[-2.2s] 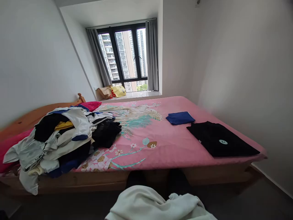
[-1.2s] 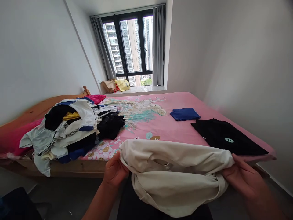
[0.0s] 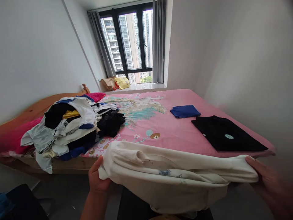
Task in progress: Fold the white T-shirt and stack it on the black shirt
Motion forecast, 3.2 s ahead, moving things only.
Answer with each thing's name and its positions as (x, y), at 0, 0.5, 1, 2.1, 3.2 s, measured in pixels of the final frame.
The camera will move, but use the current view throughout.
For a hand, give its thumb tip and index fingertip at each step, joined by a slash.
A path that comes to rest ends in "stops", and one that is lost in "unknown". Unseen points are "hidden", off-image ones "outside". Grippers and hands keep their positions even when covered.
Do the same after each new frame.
white T-shirt: (174, 175) (163, 176) (161, 183) (162, 183) (172, 183)
left hand: (104, 158)/(108, 150) (113, 163)/(122, 154) (129, 180)/(135, 175) (145, 188)/(145, 176) (138, 191)/(141, 191)
right hand: (245, 160)/(242, 158) (218, 163)/(219, 159) (157, 173)/(151, 178) (159, 179)/(154, 165) (194, 187)/(193, 187)

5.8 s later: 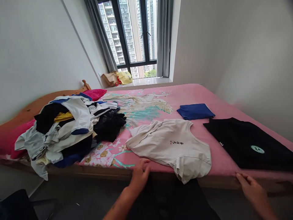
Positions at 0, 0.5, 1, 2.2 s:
white T-shirt: (172, 145) (168, 143) (167, 146) (169, 155)
left hand: (150, 165)/(151, 162) (131, 146)/(130, 142) (122, 152)/(125, 155) (135, 180)/(135, 184)
right hand: (235, 173)/(235, 173) (174, 170)/(178, 166) (214, 168)/(212, 171) (179, 181)/(180, 183)

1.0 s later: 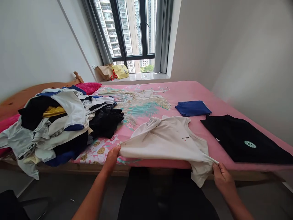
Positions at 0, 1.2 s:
white T-shirt: (168, 143) (170, 152)
left hand: (121, 149)/(124, 152) (135, 177)/(134, 180)
right hand: (212, 163)/(210, 165) (180, 176)/(180, 178)

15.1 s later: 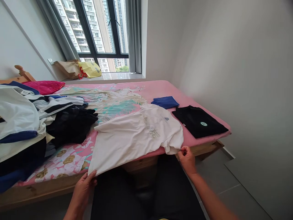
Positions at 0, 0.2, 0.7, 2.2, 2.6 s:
right hand: (180, 152)/(181, 151) (179, 155)/(181, 152) (187, 151)/(189, 151) (183, 144)/(183, 146) (185, 143)/(185, 146)

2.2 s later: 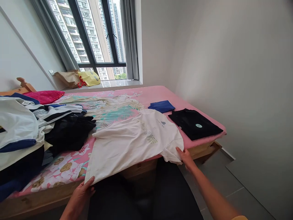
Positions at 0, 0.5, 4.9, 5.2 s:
left hand: (96, 178)/(93, 177) (94, 180)/(91, 183) unknown
right hand: (180, 146)/(180, 148) (182, 145)/(181, 149) (179, 129)/(180, 133) (179, 129)/(181, 133)

